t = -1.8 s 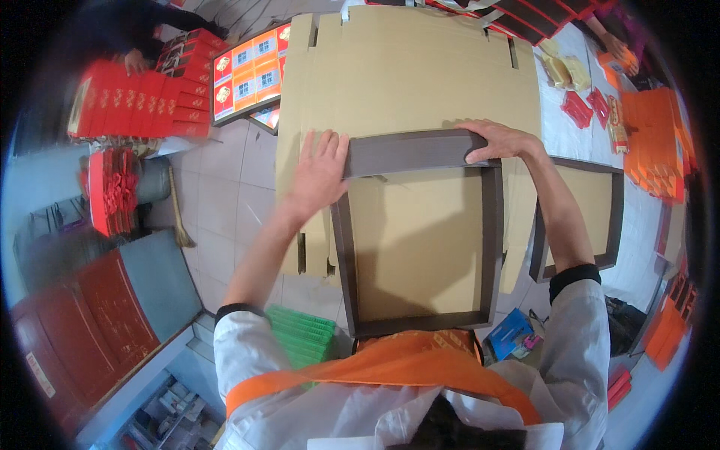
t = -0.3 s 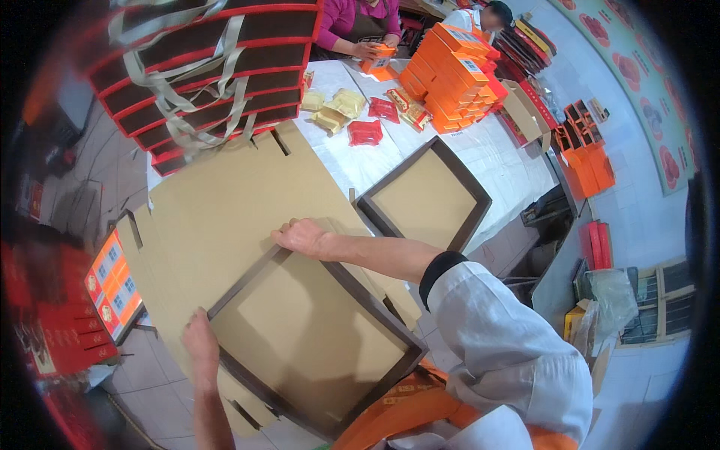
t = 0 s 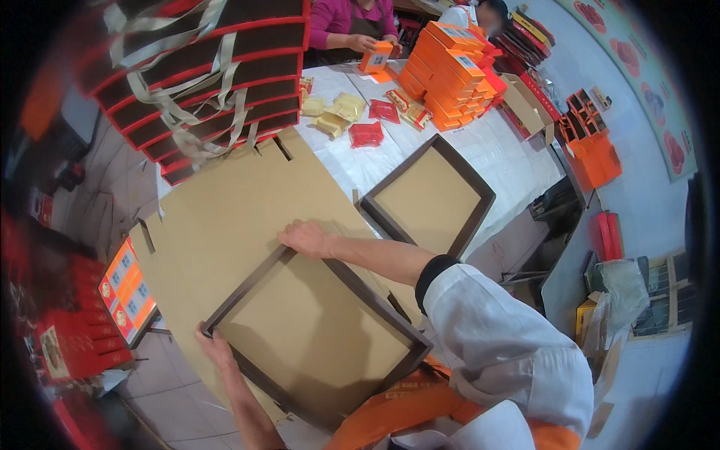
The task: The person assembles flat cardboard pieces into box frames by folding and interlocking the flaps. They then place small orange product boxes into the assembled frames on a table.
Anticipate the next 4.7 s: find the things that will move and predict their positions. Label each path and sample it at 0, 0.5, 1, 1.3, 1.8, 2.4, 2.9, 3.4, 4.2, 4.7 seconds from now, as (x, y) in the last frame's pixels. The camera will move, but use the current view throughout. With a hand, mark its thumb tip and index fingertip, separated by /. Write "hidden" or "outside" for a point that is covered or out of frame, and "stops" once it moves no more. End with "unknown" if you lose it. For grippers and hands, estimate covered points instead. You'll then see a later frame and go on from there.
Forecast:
brown-rimmed cardboard tray: (315, 335) (393, 243) (434, 181) (451, 188) stops
brown-rimmed cardboard tray: hidden hidden (278, 275) (269, 278) (267, 290) (266, 325) (309, 329) (304, 322) (319, 318) (310, 322)
left hand: (215, 327)/(203, 321) (292, 356)/(287, 341) (258, 352)/(236, 353) (220, 375)/(200, 384) (213, 389)/(206, 383) outside (280, 410)/(263, 404) (279, 396)/(267, 401) (313, 431)/(312, 417) (327, 416)/(311, 409)
right hand: (299, 244)/(289, 240) (458, 172)/(454, 159) (481, 235)/(484, 235) (417, 261)/(424, 240) (377, 265)/(386, 241) (429, 268)/(416, 259) (403, 301)/(401, 280) (385, 312)/(387, 293) (441, 333)/(422, 333) (417, 335)/(414, 333)

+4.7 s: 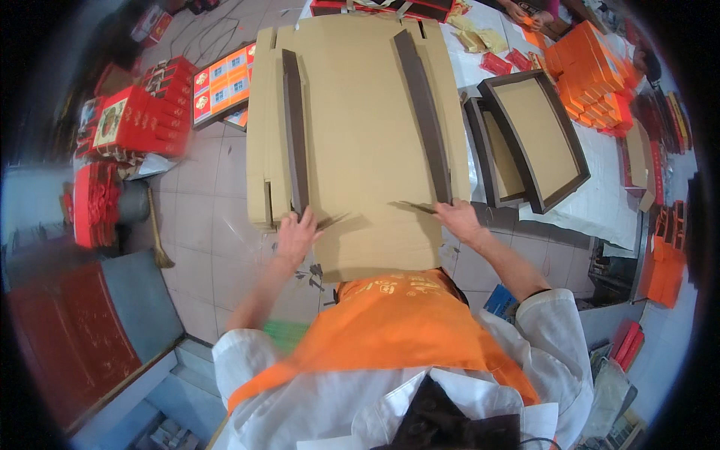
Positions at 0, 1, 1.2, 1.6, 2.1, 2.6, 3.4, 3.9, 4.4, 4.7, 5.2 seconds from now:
brown-rimmed cardboard tray: (366, 152) (363, 131) (365, 134) (374, 123) (367, 121) (337, 164) (359, 133) (360, 133) (361, 134) (357, 135) (356, 145)
left hand: (319, 234)/(311, 217) (391, 227)/(411, 217) (393, 225)/(411, 214) (392, 221)/(407, 211) (380, 190)/(386, 189) (340, 266)/(343, 243) (384, 231)/(390, 210) (368, 238)/(369, 223) (373, 239)/(360, 232) (338, 247)/(327, 237) (333, 237)/(320, 227)
right hand: (444, 215)/(442, 211) (420, 228)/(421, 216) (442, 236)/(455, 224) (413, 247)/(419, 229) (406, 228)/(400, 198) (388, 259)/(381, 233) (400, 222)/(394, 194) (396, 237)/(401, 217) (420, 232)/(423, 225) (416, 234)/(416, 227) (425, 225)/(421, 205)

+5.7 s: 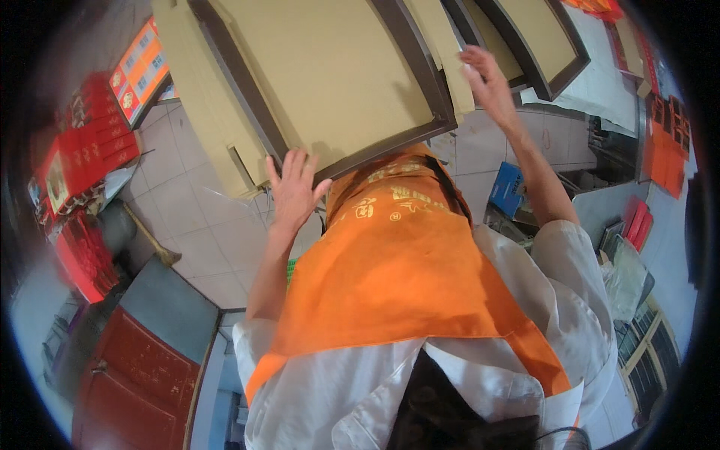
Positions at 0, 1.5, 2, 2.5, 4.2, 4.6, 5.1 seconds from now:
brown-rimmed cardboard tray: (326, 67) (318, 93) (345, 96) (327, 104) (329, 75) (325, 75) (328, 85)
left hand: (327, 181)/(308, 157) (411, 157)/(413, 142) (426, 145)/(422, 132) (418, 151)/(409, 140) (295, 167)/(292, 154) (246, 77)/(224, 78) (245, 58)/(246, 53)
right hand: (450, 81)/(457, 50) (418, 124)/(426, 100) (426, 126)/(431, 100) (426, 97)/(420, 94) (417, 100)/(421, 85) (378, 8)/outside (349, 2)/(348, 3)

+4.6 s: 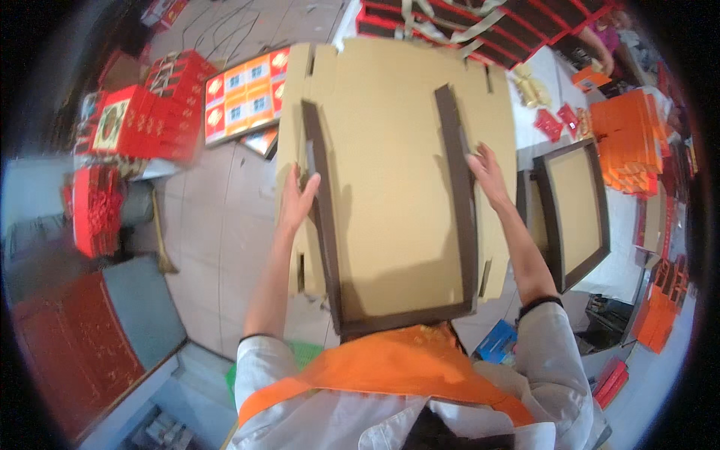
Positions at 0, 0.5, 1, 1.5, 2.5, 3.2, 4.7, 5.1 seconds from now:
brown-rimmed cardboard tray: (391, 214) (389, 223) (393, 230) (392, 230) (392, 231) (437, 189) (670, 220) (663, 226)
left hand: (314, 177)/(292, 164) (321, 155)/(324, 149) (330, 147)/(314, 151) (319, 169)/(313, 160) (343, 154)/(343, 149) (314, 126)/(305, 115) (590, 248)/(580, 223) (597, 251)/(589, 247)
right hand: (470, 157)/(481, 144) (445, 139)/(442, 139) (443, 138)/(455, 130) (471, 139)/(458, 140) (439, 139)/(436, 134) (491, 157)/(504, 131) (673, 292)/(672, 281) unknown

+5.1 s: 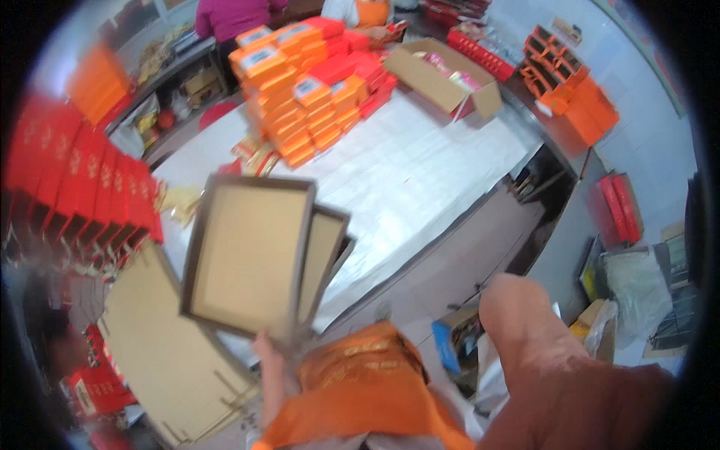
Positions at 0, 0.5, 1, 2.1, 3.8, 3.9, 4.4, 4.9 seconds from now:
brown-rimmed cardboard tray: (323, 253) (323, 253) (312, 182) (411, 151) (371, 204) (371, 198) (370, 188) (349, 174)
brown-rimmed cardboard tray: (250, 254) (353, 167) (428, 168) (486, 164) (439, 162) (439, 161) (437, 154) (437, 148)
brown-rimmed cardboard tray: (341, 256) (341, 256) (341, 256) (341, 256) (341, 256) (341, 256) (341, 256) (264, 251)
left hand: (263, 329)/(268, 324) (311, 275)/(305, 275) (326, 277)/(310, 269) (440, 138)/(426, 135) (362, 286)/(348, 308) (360, 278)/(347, 301) (353, 275)/(331, 285) (321, 271)/(316, 279)
right hand: outside (475, 154)/(475, 150) (456, 190)/(450, 196) (496, 199)/(492, 200) (435, 101)/(438, 97) (445, 89)/(438, 90) (423, 156)/(424, 148) (411, 173)/(408, 165)

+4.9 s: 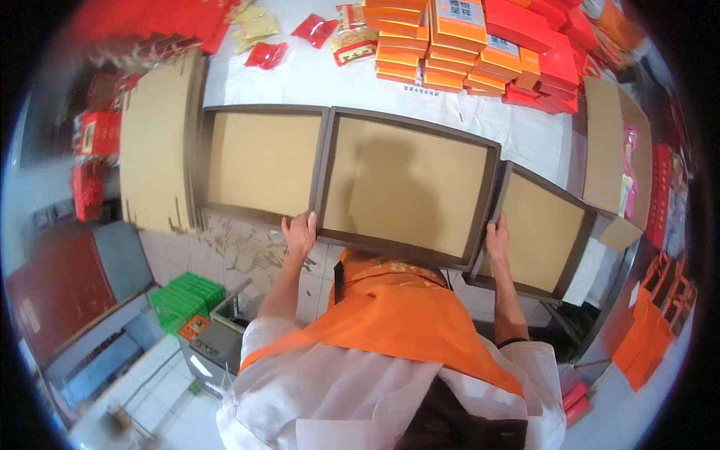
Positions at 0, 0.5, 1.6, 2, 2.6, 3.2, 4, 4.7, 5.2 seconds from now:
small orange product box: hidden hidden (349, 129) (355, 207) (390, 173) (388, 181) (402, 171) (394, 156) (391, 148)
small orange product box: hidden hidden (381, 144) (413, 234) (447, 185) (447, 185) (452, 182) (440, 144) (440, 144)
small orange product box: hidden outside (418, 142) (435, 209) (467, 178) (499, 229) (493, 244) (437, 214) (430, 205)
left hand: (312, 213)/(306, 211) (311, 181)/(291, 158) (349, 140)/(352, 128) (343, 210)/(351, 207) (382, 208)/(382, 169) (362, 204)/(383, 168) (438, 183)/(470, 185) (384, 193)/(379, 165) (421, 213)/(409, 207)
right hand: (492, 220)/(501, 208) (481, 183)/(507, 175) (430, 155)/(410, 140) (441, 229)/(434, 216) (465, 208)/(481, 173) (486, 234)/(515, 230) (476, 254)/(507, 244) (419, 221)/(456, 209) (428, 226)/(449, 207)

